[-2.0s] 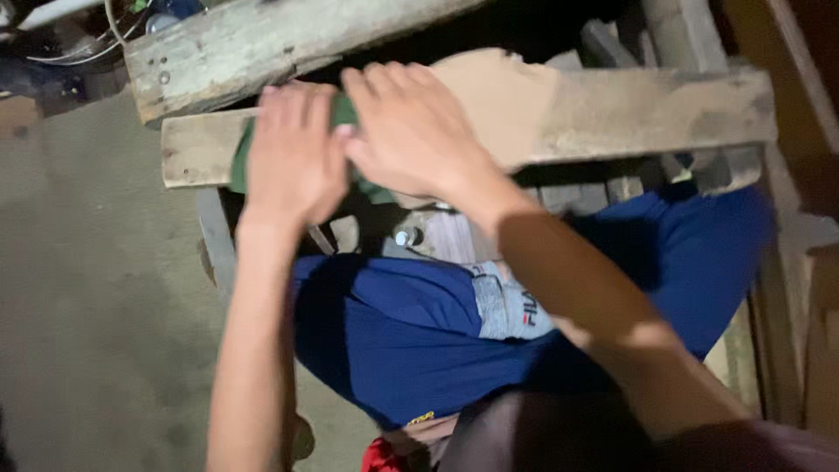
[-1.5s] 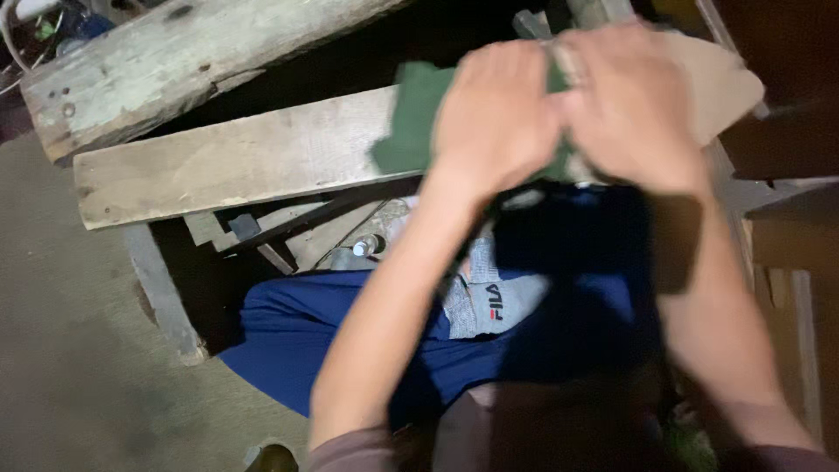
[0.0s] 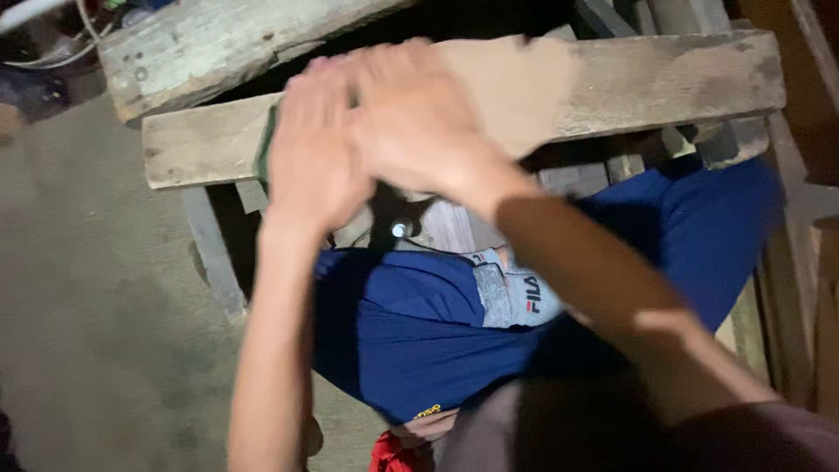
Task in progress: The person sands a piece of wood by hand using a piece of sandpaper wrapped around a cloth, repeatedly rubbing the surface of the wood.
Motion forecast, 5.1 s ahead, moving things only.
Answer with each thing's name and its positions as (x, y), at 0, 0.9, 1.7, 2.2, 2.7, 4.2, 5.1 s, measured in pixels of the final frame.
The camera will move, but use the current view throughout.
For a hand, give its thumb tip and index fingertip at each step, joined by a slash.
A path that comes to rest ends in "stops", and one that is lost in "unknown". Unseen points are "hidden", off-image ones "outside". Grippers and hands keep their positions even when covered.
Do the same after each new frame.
tan sandpaper and green cloth bundle: (417, 115) (495, 102) (620, 99) (460, 99) (627, 93) (527, 93) (515, 99)
left hand: (360, 119)/(348, 60) (439, 110)/(433, 57) (608, 85)/(608, 10) (416, 98)/(399, 47) (577, 87)/(578, 29) (491, 84)/(471, 29) (477, 86)/(460, 42)
right hand: (359, 132)/(352, 83) (446, 104)/(456, 74) (625, 69)/(631, 29) (417, 78)/(425, 53) (594, 52)/(600, 40) (495, 65)/(498, 40) (477, 78)/(489, 51)

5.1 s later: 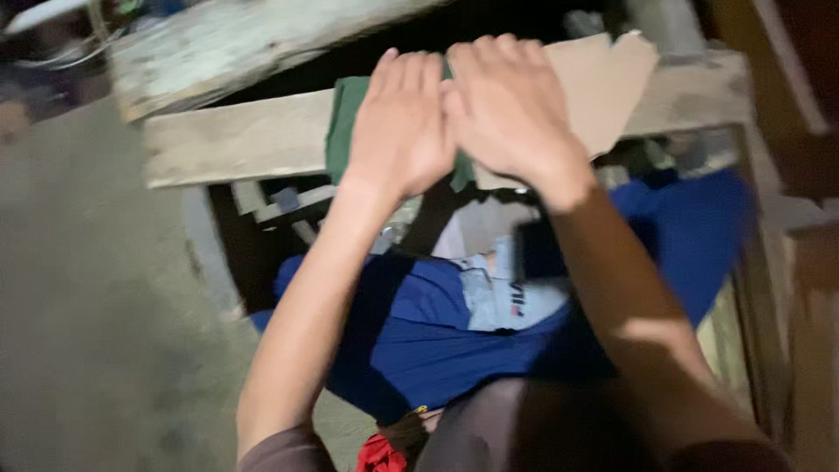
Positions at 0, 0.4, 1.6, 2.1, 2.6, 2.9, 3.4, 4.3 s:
tan sandpaper and green cloth bundle: (488, 115) (609, 110) (488, 117) (523, 119) (475, 120) (399, 128) (603, 115) (618, 110)
left hand: (453, 103)/(438, 63) (596, 80)/(589, 36) (441, 117)/(437, 64) (489, 100)/(479, 60) (431, 125)/(414, 104) (356, 127)/(343, 80) (578, 97)/(576, 54) (618, 83)/(609, 51)
right hand: (453, 96)/(464, 71) (607, 66)/(613, 51) (433, 93)/(455, 71) (488, 89)/(500, 70) (427, 117)/(441, 96) (347, 104)/(360, 89) (590, 69)/(597, 47) (632, 65)/(630, 40)

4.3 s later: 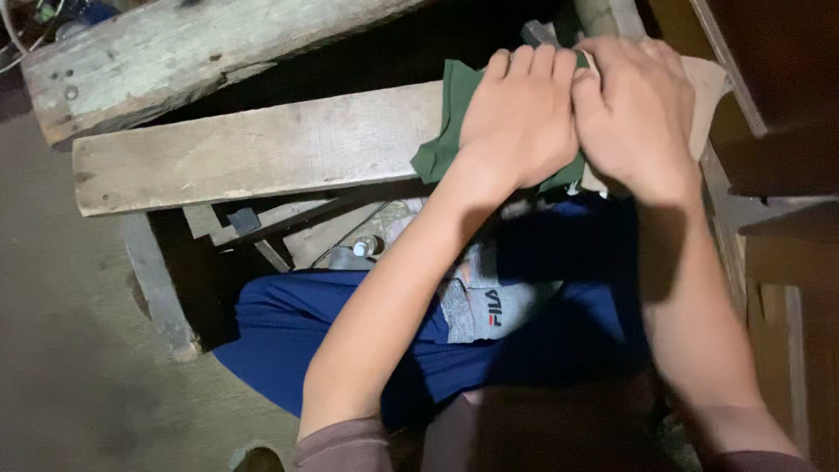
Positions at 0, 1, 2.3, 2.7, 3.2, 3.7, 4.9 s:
tan sandpaper and green cloth bundle: (574, 121) (559, 128) (394, 122) (509, 120) (451, 127) (222, 149) (482, 125)
left hand: (573, 95)/(563, 63) (561, 114)/(543, 47) (343, 157)/(339, 105) (457, 129)/(445, 85) (387, 176)/(358, 115) (296, 235)/(208, 208) (182, 236)/(91, 194)
right hand: (585, 77)/(583, 53) (558, 91)/(581, 58) (335, 121)/(352, 101) (459, 121)/(459, 107) (400, 166)/(403, 93) (203, 212)/(141, 159) (510, 170)/(450, 123)

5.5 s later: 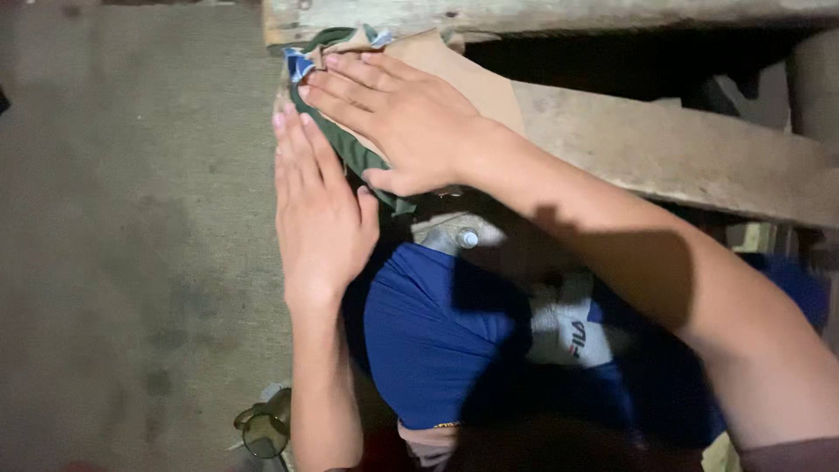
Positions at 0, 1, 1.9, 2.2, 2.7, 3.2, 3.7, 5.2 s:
tan sandpaper and green cloth bundle: (400, 111) (427, 110) (614, 138) (493, 120) (788, 170) (456, 112) (797, 164) (592, 136)
left hand: (358, 184)/(303, 115) (376, 170)/(323, 110) (477, 216)/(462, 146) (366, 170)/(332, 102) (378, 153)/(346, 88) (409, 172)/(343, 95) (415, 182)/(379, 105) (394, 173)/(371, 109)
right hand: (366, 167)/(312, 82) (387, 185)/(327, 92) (574, 197)/(546, 124) (473, 165)/(418, 107) (757, 221)/(705, 149) (439, 170)/(379, 83) (709, 228)/(707, 123) (572, 181)/(536, 133)

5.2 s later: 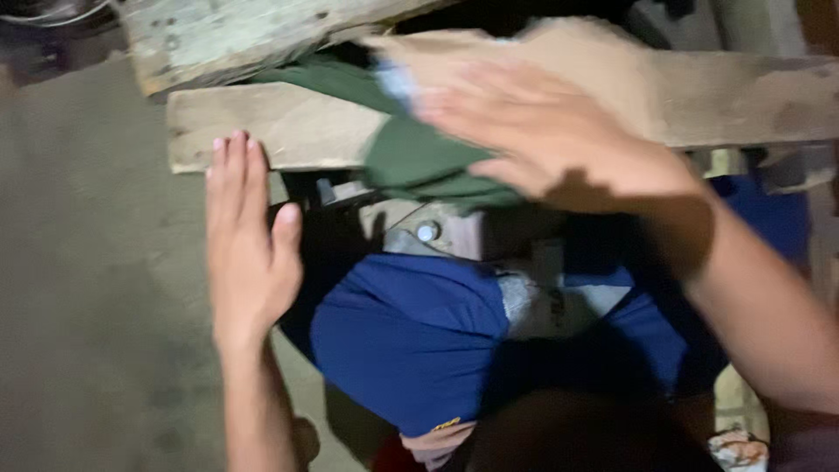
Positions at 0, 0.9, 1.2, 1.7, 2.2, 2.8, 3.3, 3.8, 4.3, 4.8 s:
tan sandpaper and green cloth bundle: (498, 111) (455, 120) (753, 104) (321, 123) (769, 102) (377, 119) (717, 105) (347, 120) (690, 100) (368, 120)
left hand: (292, 203)/(252, 143) (299, 197)/(236, 139) (323, 193)/(256, 133) (301, 193)/(216, 136) (313, 190)/(264, 131) (305, 194)/(230, 139) (311, 193)/(257, 136) (276, 188)/(219, 136) (313, 188)/(244, 128) (300, 187)/(227, 130)
right hand: (493, 160)/(440, 122) (440, 185)/(388, 130) (744, 146)/(717, 89) (329, 197)/(219, 129) (748, 198)/(751, 78) (387, 213)/(281, 114) (652, 217)/(651, 84) (355, 203)/(239, 120) (610, 187)/(627, 74) (355, 225)/(275, 128)

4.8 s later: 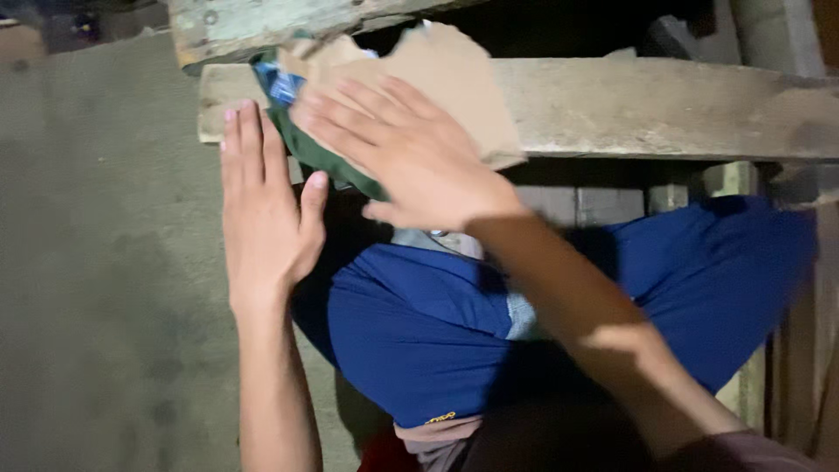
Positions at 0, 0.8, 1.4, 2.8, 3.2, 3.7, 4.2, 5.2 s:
tan sandpaper and green cloth bundle: (391, 108) (452, 101) (740, 108) (396, 98) (766, 105) (426, 92) (770, 112) (755, 108)
left hand: (320, 167)/(257, 107) (323, 169)/(275, 104) (335, 174)/(288, 107) (325, 167)/(282, 104) (336, 175)/(291, 106) (331, 170)/(285, 104) (347, 174)/(297, 103) (354, 175)/(303, 97)
right hand: (369, 209)/(303, 107) (355, 163)/(288, 64) (594, 176)/(646, 30) (338, 132)/(292, 61) (773, 113)/(720, 67) (359, 124)/(313, 64) (791, 90)/(759, 29) (717, 166)/(730, 53)

